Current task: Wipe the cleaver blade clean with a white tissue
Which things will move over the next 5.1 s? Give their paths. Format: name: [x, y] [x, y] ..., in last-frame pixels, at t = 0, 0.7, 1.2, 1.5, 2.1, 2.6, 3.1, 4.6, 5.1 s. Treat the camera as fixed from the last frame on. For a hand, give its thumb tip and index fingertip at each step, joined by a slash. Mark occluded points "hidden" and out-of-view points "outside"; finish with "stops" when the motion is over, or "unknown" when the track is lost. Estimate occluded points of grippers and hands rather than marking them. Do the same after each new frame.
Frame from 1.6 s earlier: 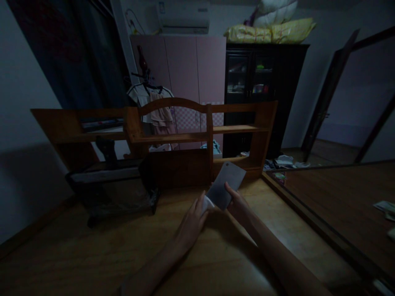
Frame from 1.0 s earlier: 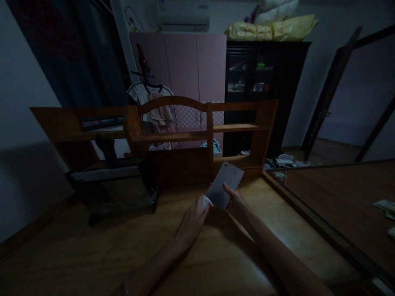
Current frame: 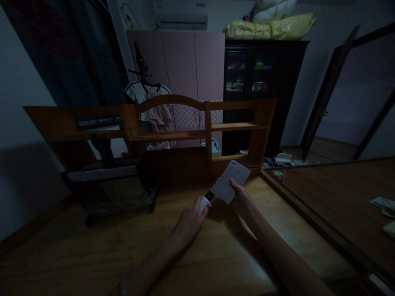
steel cleaver with black handle: [223, 188] [223, 188] [219, 191] [221, 190] [220, 190] [221, 189] [230, 185] [215, 207] [211, 212]
white tissue: [204, 204] [201, 206] [203, 215] [203, 211] [204, 210] [206, 211] [205, 214] hidden [204, 211]
left hand: [207, 207]/[207, 202] [203, 200]/[204, 209] [201, 200]/[207, 208] [206, 200]/[207, 203] [206, 203]/[207, 200] stops
right hand: [230, 179]/[225, 178] [230, 178]/[224, 176] [224, 182]/[220, 181] [227, 180]/[223, 180] [226, 181]/[221, 180] [227, 181]/[223, 181] [234, 178]/[232, 176] [216, 195]/[215, 189] [211, 201]/[209, 192]

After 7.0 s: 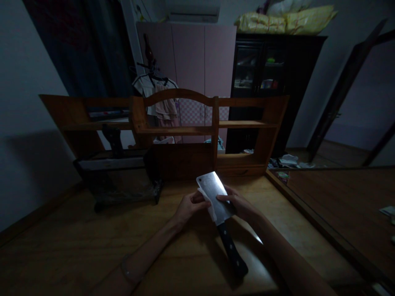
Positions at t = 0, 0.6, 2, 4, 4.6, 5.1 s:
steel cleaver with black handle: [219, 208] [218, 210] [216, 216] [215, 215] [217, 215] [222, 205]
white tissue: [208, 204] [205, 201] [200, 197] [200, 196] [200, 197] [204, 197]
left hand: [210, 205]/[211, 195] [205, 197]/[205, 191] [196, 189]/[197, 189] [198, 190]/[199, 190] [199, 188]/[199, 189] [202, 191]/[205, 191]

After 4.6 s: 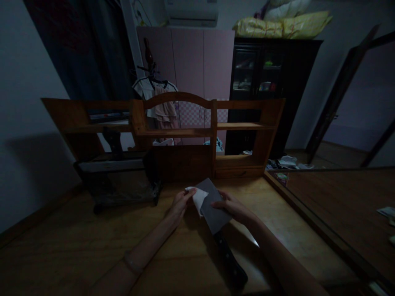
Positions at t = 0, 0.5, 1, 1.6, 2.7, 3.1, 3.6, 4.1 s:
steel cleaver with black handle: [215, 216] [220, 206] [220, 212] [207, 212] [198, 210] [200, 196] [209, 199] [211, 198]
white tissue: [198, 198] [203, 198] [214, 198] [211, 197] [206, 196] [186, 191] [197, 197] [193, 192]
left hand: [197, 190]/[198, 190] [201, 193]/[203, 192] [211, 204]/[215, 193] [213, 212]/[213, 191] [200, 210]/[203, 190] [196, 192]/[194, 192] [205, 197]/[204, 192] [182, 183]/[196, 185]
right hand: [213, 205]/[210, 194] [220, 195]/[217, 189] [220, 195]/[216, 190] [229, 178]/[210, 187] [213, 190]/[196, 199] [221, 182]/[219, 185] [217, 187]/[218, 189] [220, 185]/[219, 186]

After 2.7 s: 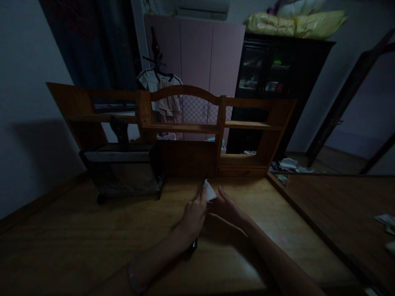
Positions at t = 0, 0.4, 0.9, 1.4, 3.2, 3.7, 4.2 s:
steel cleaver with black handle: [202, 206] [204, 193] [213, 195] [215, 195] hidden [227, 206] [228, 203]
white tissue: [210, 192] [190, 187] [201, 193] [197, 188] [210, 198] [216, 206] [221, 218]
left hand: [204, 206]/[208, 187] [200, 188]/[198, 188] [209, 194]/[208, 188] [188, 179]/[201, 181] [209, 192]/[211, 191] [216, 199]/[218, 199] [221, 209]/[218, 217]
right hand: [219, 187]/[201, 195] [227, 180]/[224, 183] [222, 184]/[222, 186] [225, 183]/[224, 184] unknown

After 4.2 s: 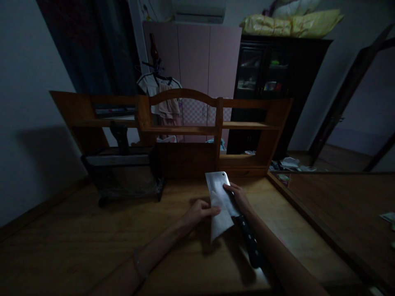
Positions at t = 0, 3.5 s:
white tissue: [220, 219] [211, 203]
left hand: [220, 209]/[217, 218] [213, 200]/[213, 194]

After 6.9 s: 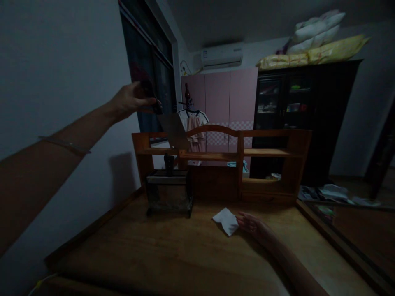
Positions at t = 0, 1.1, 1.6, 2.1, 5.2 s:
steel cleaver with black handle: [170, 125] [173, 147] [173, 151] [171, 156] hidden
black and steel knife holder: [169, 192] [169, 192] [169, 192] [169, 192] [225, 182]
left hand: [150, 103]/[150, 98] [171, 130]/[170, 125] [170, 135]/[169, 131] [175, 152]/[173, 147] [210, 169]/[208, 167]
right hand: [246, 216]/[241, 214] [246, 216]/[240, 216] [245, 216]/[240, 216] [244, 216]/[239, 217] [245, 184]/[245, 161]

